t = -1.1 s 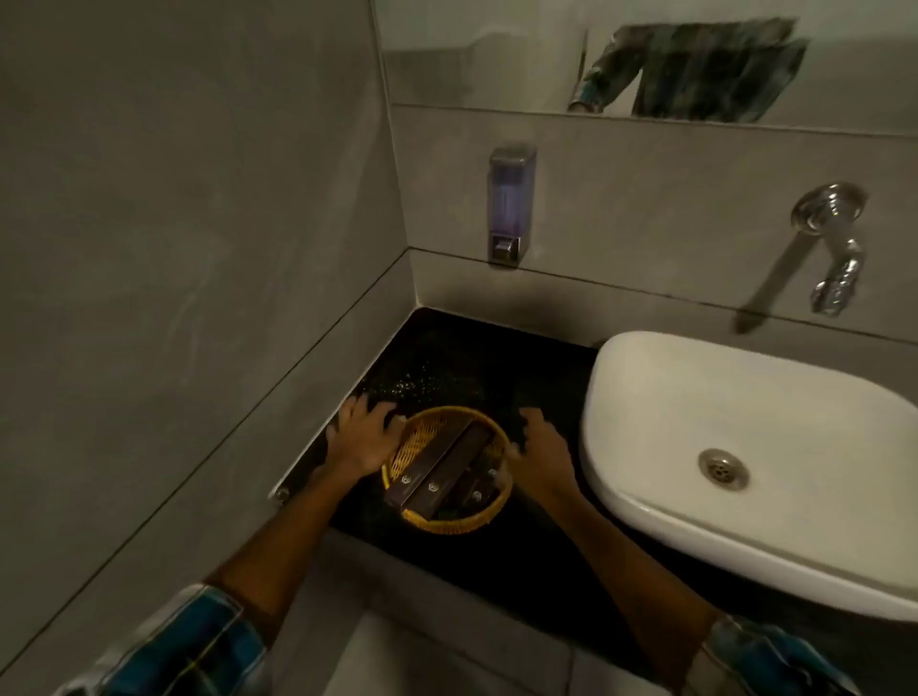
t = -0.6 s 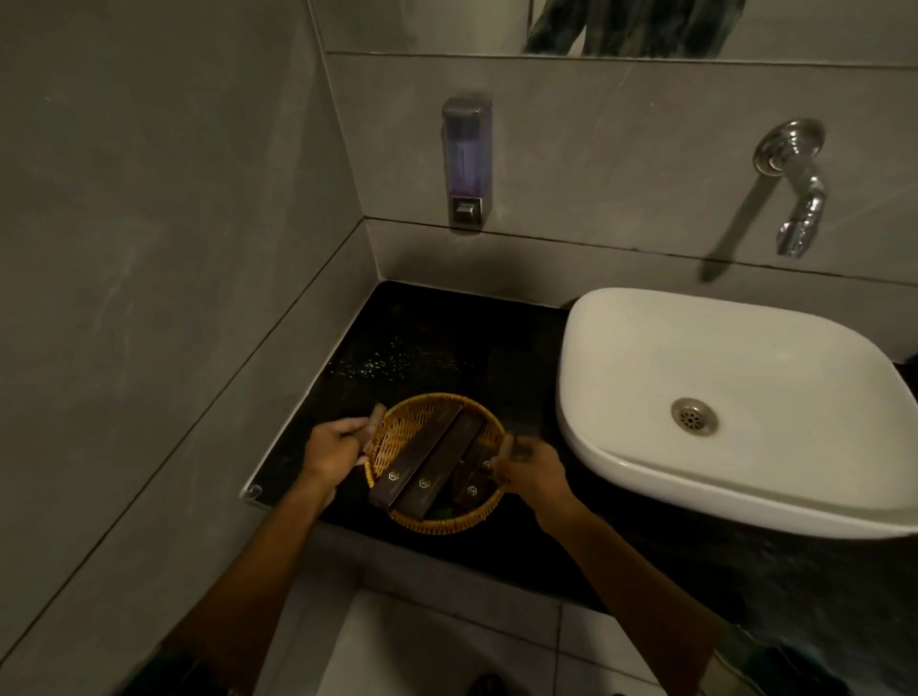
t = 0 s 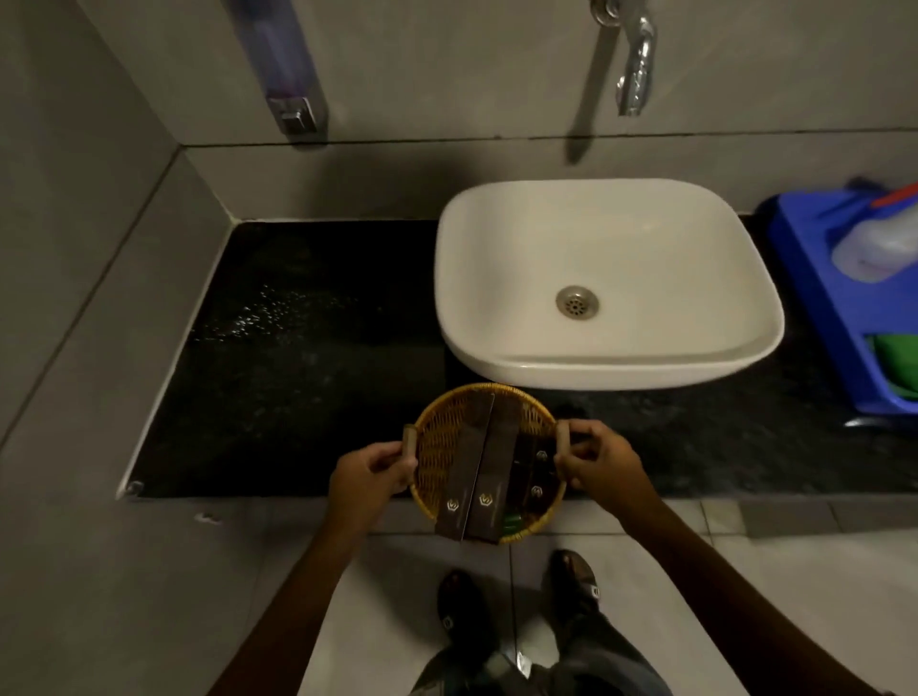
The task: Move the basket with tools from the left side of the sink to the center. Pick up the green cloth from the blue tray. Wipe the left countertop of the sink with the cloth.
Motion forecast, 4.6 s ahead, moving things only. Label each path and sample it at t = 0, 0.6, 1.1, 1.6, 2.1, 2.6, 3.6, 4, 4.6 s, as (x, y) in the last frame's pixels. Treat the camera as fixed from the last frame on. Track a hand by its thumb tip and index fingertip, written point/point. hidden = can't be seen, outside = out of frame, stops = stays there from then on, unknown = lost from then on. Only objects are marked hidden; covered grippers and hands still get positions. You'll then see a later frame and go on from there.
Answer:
green cloth: (899, 362) (899, 362) (901, 372) outside (436, 301) (323, 368) (348, 274) (233, 347) (221, 359)
left hand: (412, 467)/(405, 449) (800, 329)/(811, 310) (897, 354)/(882, 322) outside (411, 323)/(389, 296) (249, 400)/(221, 380) (247, 406)/(212, 386) (245, 404)/(199, 389) (246, 403)/(197, 389)
right hand: (556, 454)/(562, 432) (869, 377)/(861, 369) (911, 369)/outside outside (437, 301)/(440, 239) (305, 362)/(315, 321) (320, 291)/(332, 260) (239, 367)/(222, 341) (229, 372)/(213, 350)

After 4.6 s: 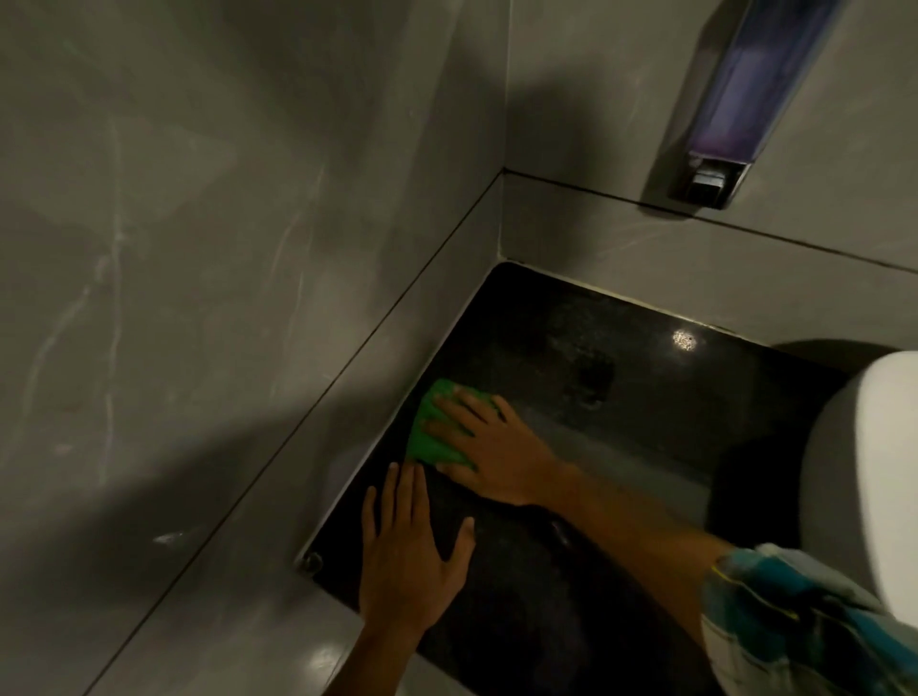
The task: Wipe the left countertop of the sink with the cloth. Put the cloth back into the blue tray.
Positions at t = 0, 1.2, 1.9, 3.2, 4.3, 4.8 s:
green cloth: (442, 423) (552, 299) (474, 457) (506, 603) outside hidden
left hand: (470, 518)/(416, 462) (469, 518)/(415, 461) (441, 531)/(399, 471) (411, 562)/(400, 539) outside unknown
right hand: (454, 454)/(442, 413) (527, 318)/(544, 289) (468, 490)/(466, 440) (461, 637)/(493, 558) outside outside

